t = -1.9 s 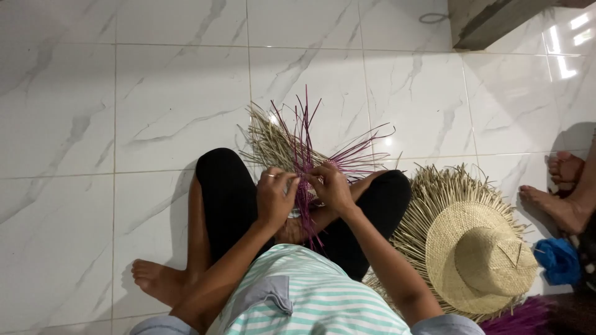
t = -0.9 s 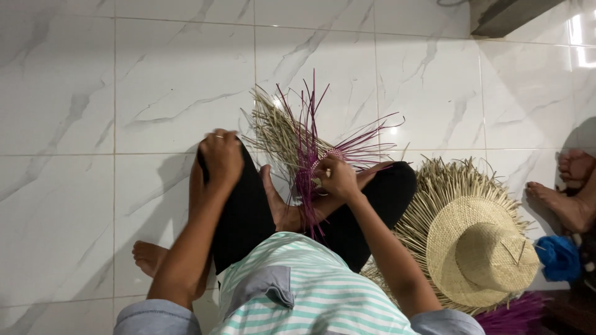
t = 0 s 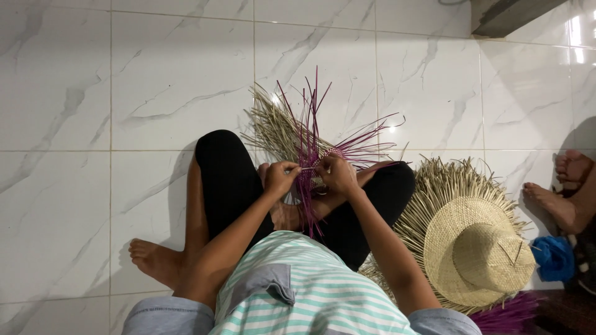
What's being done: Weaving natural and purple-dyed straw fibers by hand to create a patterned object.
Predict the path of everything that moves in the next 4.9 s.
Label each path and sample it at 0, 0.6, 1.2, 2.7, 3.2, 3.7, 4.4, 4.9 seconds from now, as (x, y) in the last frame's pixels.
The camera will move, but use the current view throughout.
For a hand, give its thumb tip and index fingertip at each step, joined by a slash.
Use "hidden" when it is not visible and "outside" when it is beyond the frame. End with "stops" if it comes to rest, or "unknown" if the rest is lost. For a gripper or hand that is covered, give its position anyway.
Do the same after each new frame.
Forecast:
right hand: (318, 170)/(320, 170) (320, 171)/(322, 170) (321, 171)/(323, 169) (346, 162)/(341, 157) (331, 167)/(327, 162) (311, 173)/(316, 172) (312, 172)/(316, 172) (313, 179)/(313, 170)

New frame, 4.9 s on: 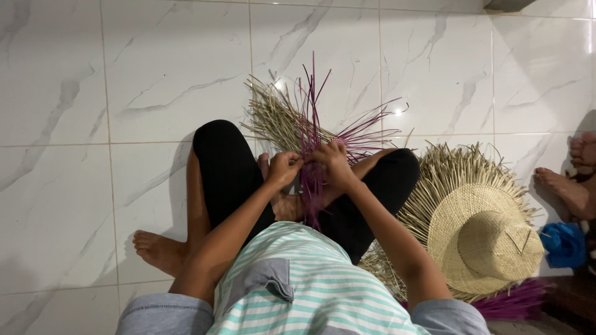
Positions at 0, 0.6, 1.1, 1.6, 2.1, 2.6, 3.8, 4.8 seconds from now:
right hand: (314, 169)/(313, 161) (304, 165)/(314, 160) (304, 161)/(315, 156) (306, 161)/(314, 160) (309, 168)/(311, 165) (305, 162)/(314, 156) (313, 156)/(320, 154) (317, 181)/(321, 179)

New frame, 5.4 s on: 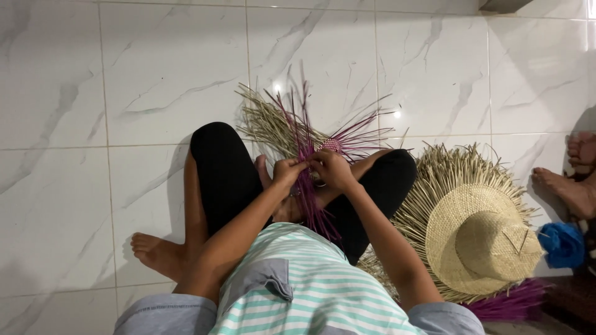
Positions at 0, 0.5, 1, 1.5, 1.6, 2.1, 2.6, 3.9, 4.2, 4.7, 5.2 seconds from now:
left hand: (305, 166)/(304, 169) (307, 163)/(303, 155) (276, 152)/(283, 155) (293, 156)/(290, 158) (295, 158)/(290, 158) (294, 166)/(292, 163) (295, 162)/(293, 160) (295, 159)/(295, 158) (295, 159)/(295, 157) (297, 159)/(296, 156) (300, 162)/(298, 158)
right hand: (311, 165)/(312, 164) (312, 163)/(310, 157) (269, 179)/(268, 174) (260, 185)/(257, 179) (269, 179)/(265, 172) (314, 167)/(316, 165) (303, 144)/(307, 143) (296, 158)/(305, 154) (302, 166)/(304, 162) (298, 161)/(309, 157) (302, 156)/(309, 154)

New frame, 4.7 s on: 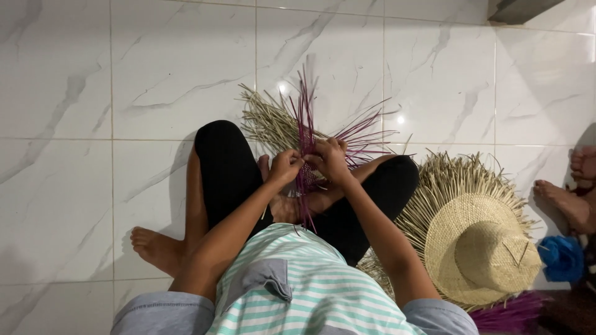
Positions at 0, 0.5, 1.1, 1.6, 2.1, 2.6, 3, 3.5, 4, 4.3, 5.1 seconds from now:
right hand: (303, 161)/(314, 158) (308, 157)/(315, 155) (307, 158)/(312, 153) (304, 165)/(310, 163) (314, 169)/(318, 165) (309, 149)/(312, 149) (309, 158)/(313, 152) (314, 164)/(313, 161) (310, 155)/(311, 152) (264, 172)/(267, 170) (306, 153)/(303, 149)

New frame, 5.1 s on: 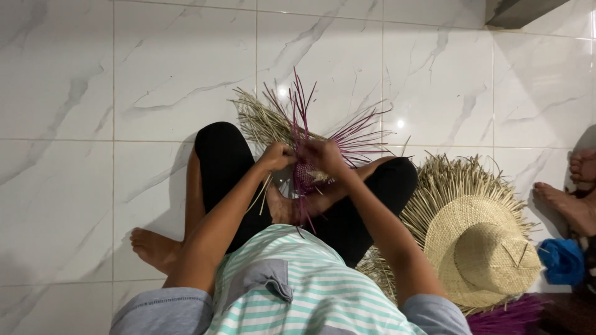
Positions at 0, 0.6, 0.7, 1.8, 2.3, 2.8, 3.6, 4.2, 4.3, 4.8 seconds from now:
right hand: (305, 153)/(302, 150) (297, 157)/(307, 154) (298, 160)/(306, 158) (299, 158)/(310, 156) (307, 164)/(309, 160) (307, 164)/(310, 159) (308, 163)/(311, 160) (310, 168)/(312, 165) (310, 162)/(314, 160) (305, 158)/(315, 154)

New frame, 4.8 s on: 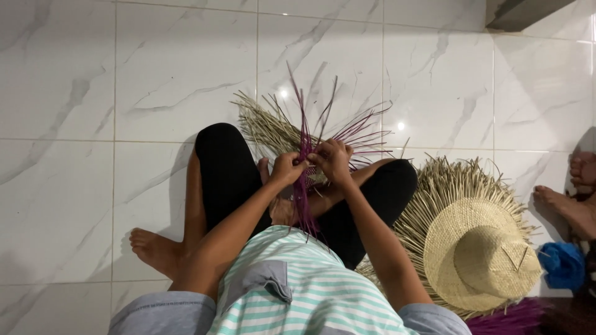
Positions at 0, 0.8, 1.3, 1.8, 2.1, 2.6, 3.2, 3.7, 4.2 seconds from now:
left hand: (306, 161)/(304, 161) (308, 161)/(302, 155) (299, 162)/(301, 153) (298, 158)/(296, 153) (297, 160)/(296, 156) (295, 158)/(294, 157) (297, 158)/(295, 156) stops
right hand: (306, 158)/(316, 155) (310, 161)/(312, 160) (272, 166)/(274, 164) (288, 159)/(284, 154) (307, 177)/(306, 161) (301, 174)/(305, 154) (299, 160)/(308, 154) stops

